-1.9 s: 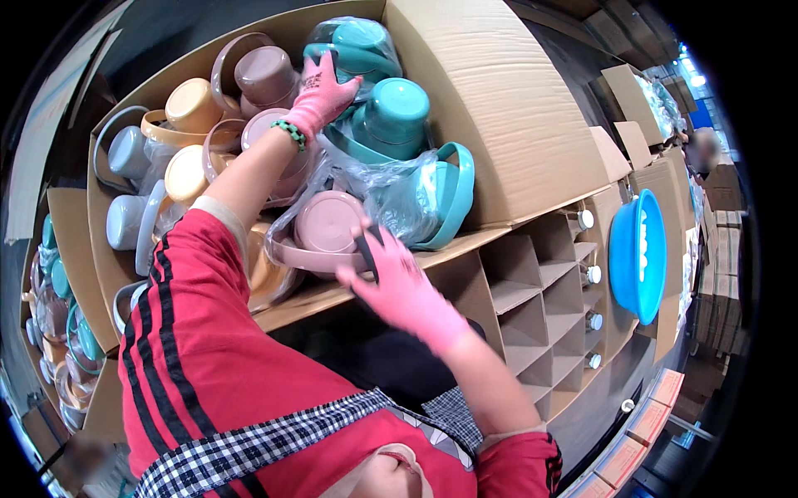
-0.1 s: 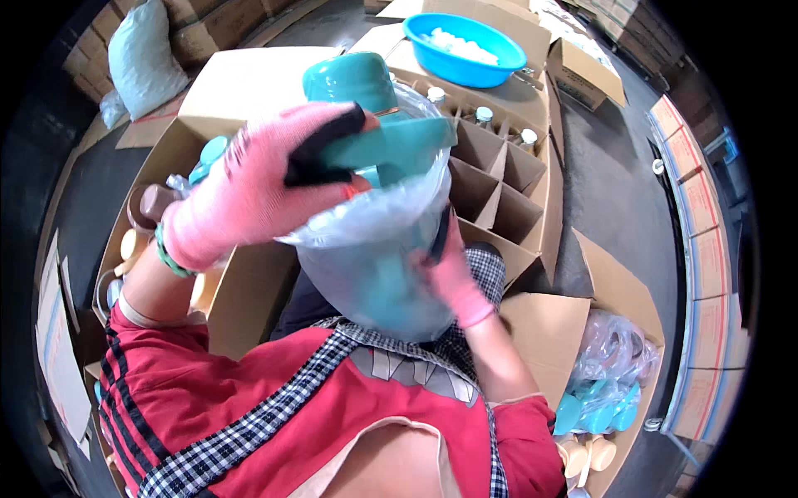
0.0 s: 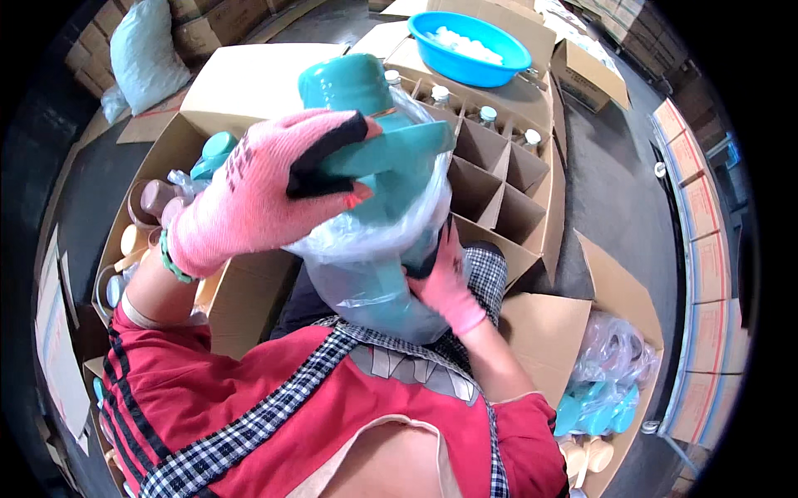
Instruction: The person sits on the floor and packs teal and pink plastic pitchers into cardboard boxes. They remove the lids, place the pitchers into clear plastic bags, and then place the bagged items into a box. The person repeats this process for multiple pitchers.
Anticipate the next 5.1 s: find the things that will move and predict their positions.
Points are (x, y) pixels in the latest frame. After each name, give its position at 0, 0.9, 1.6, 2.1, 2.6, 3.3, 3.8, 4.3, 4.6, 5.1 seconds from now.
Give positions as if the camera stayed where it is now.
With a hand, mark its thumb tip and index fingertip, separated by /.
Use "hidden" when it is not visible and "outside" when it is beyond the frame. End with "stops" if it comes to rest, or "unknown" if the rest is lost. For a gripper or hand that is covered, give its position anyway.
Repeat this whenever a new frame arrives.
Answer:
teal pitcher body: (378, 197) (403, 182) (483, 219) (448, 208) (424, 236) (433, 247) (422, 241) (419, 237) (421, 235) (424, 243)
round teal screw-on base: (401, 311) hidden (403, 161) (473, 127) (443, 165) (455, 177) (440, 166) (436, 166) (437, 163) (475, 135)
clear plastic bag: (377, 259) (331, 231) (342, 198) (395, 303) (360, 304) stops
left hand: (344, 196)/(369, 124) (405, 317)/(427, 308) (276, 175)/(280, 166) (379, 320)/(390, 299) (391, 255)/(391, 251) (456, 216)/(441, 162) (410, 144)/(407, 131) (399, 130)/(391, 120) (414, 144)/(406, 129) (436, 194)/(452, 131)
right hand: (397, 265)/(441, 209) (410, 260)/(403, 246) (567, 207)/(573, 201) (428, 284)/(442, 273) (409, 333)/(412, 317) (510, 178)/(492, 178) (482, 182)/(487, 169) (491, 163)/(481, 166) (492, 169)/(480, 167) (591, 154)/(543, 117)

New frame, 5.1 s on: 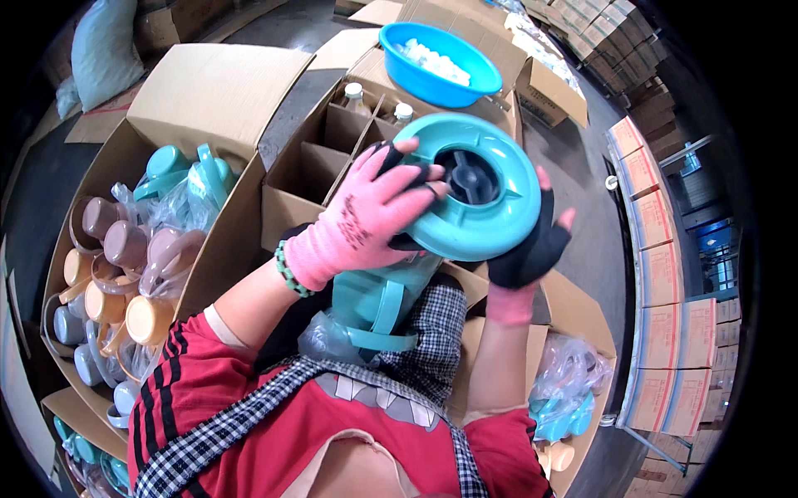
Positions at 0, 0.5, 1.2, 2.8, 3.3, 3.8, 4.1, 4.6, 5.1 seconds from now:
teal pitcher body: (380, 296) (380, 296) (380, 296) (380, 296) (380, 296) (380, 296) (398, 258) (404, 279) (404, 255)
round teal screw-on base: (464, 184) (478, 229) (459, 183) (378, 135) (338, 130) (338, 151) (309, 178) (312, 186) (422, 194)
silver glass vacuum liner: (493, 171) (493, 171) hidden (516, 158) (461, 98) (444, 165) (413, 206) (403, 227) hidden
left hand: (416, 245)/(446, 185) (437, 295)/(436, 240) (436, 244)/(416, 175) (345, 145)/(354, 139) (352, 109)/(389, 102) (368, 135)/(380, 135) (359, 175)/(372, 170) (360, 168)/(374, 159) (402, 191)/(398, 148)
right hand: (577, 212)/(533, 165) (475, 243)/(487, 217) (474, 202)/(461, 176) (532, 151)/(554, 136) (526, 214)/(523, 201) (473, 187)/(471, 166) (430, 234)/(435, 203) (414, 235)/(416, 212) (477, 193)/(454, 184)

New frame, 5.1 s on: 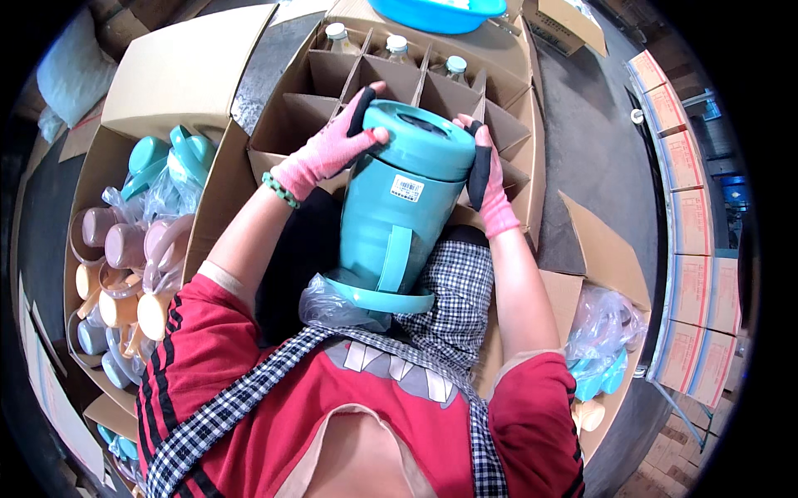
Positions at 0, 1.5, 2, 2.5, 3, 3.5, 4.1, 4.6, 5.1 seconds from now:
teal pitcher body: (397, 214) (403, 221) (406, 225) (399, 220) (395, 219) (425, 222) (425, 225) (401, 220) (407, 219)
round teal screw-on base: (420, 133) (426, 147) (432, 151) (416, 149) (410, 151) (458, 163) (448, 163) (418, 162) (426, 164)
left hand: (390, 134)/(381, 84) (384, 97)/(388, 113) (405, 112)/(406, 128) (378, 84)/(409, 117) (375, 106)/(388, 112) (409, 126)/(407, 120) (401, 123)/(392, 120) (388, 143)/(388, 127) (396, 137)/(395, 128)
right hand: (486, 125)/(459, 117) (485, 121)/(448, 126) (473, 144)/(449, 139) (480, 154)/(461, 141) (483, 155)/(464, 150) (508, 145)/(473, 146) (501, 147)/(472, 149) (472, 157)/(454, 152) (491, 152)/(462, 154)

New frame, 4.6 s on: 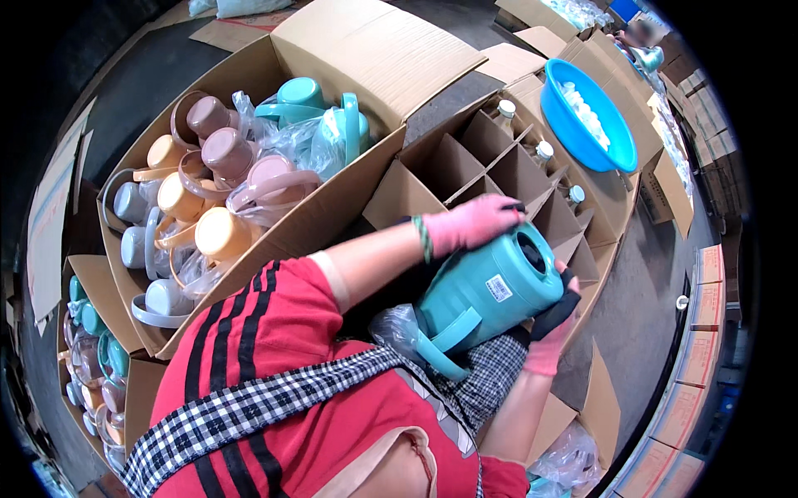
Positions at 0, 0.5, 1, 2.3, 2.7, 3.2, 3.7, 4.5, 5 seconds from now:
teal pitcher body: (476, 294) (479, 296) (472, 303) (481, 293) (486, 304) (530, 343) (478, 304) (497, 306) (497, 306)
round teal screw-on base: (529, 260) (532, 264) (530, 283) (534, 285) (530, 286) (602, 339) (514, 262) (526, 260) (536, 259)
clear plastic bag: (395, 329) (395, 329) (395, 329) (395, 329) (395, 329) (396, 307) (528, 107) (601, 213) (533, 194)
left hand: (522, 234)/(524, 220) (532, 234)/(528, 225) (525, 218)/(529, 246) (533, 223)/(528, 243) (527, 219)/(527, 245) (359, 272)/(363, 258) (437, 141)/(433, 102) (480, 206)/(490, 152) (494, 69)/(502, 70)
right hand: (567, 280)/(553, 268) (578, 283)/(556, 272) (554, 302)/(566, 285) (534, 292)/(548, 289) (459, 348)/(451, 349) (523, 387)/(508, 389) (439, 353)/(442, 349) (602, 278)/(608, 264) (547, 327)/(552, 294)

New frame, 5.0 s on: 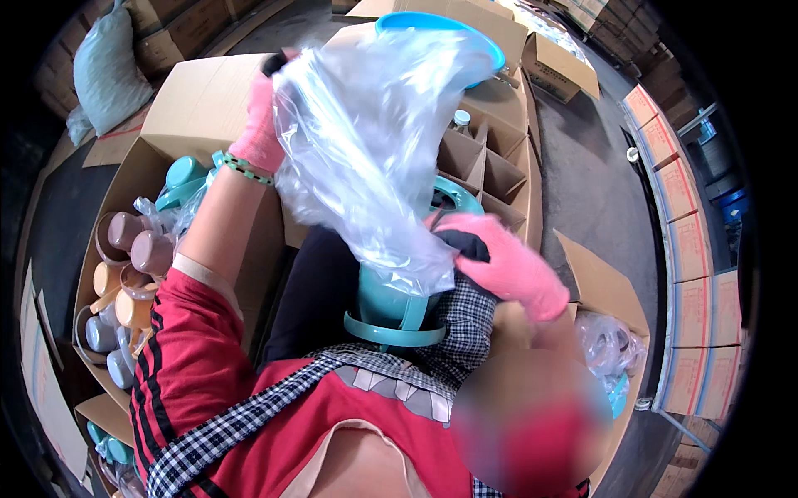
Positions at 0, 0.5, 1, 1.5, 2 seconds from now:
clear plastic bag: (368, 143) (427, 147) (426, 198) (430, 161) (395, 215)
left hand: (293, 66)/(300, 63) (363, 177)/(358, 169) (347, 222)/(356, 209) (354, 218)/(358, 212) (352, 346)/(362, 322)
right hand: (461, 245)/(449, 214) (479, 225)/(474, 217) (481, 266)/(485, 246) (462, 230)/(458, 215) (466, 319)/(461, 295)

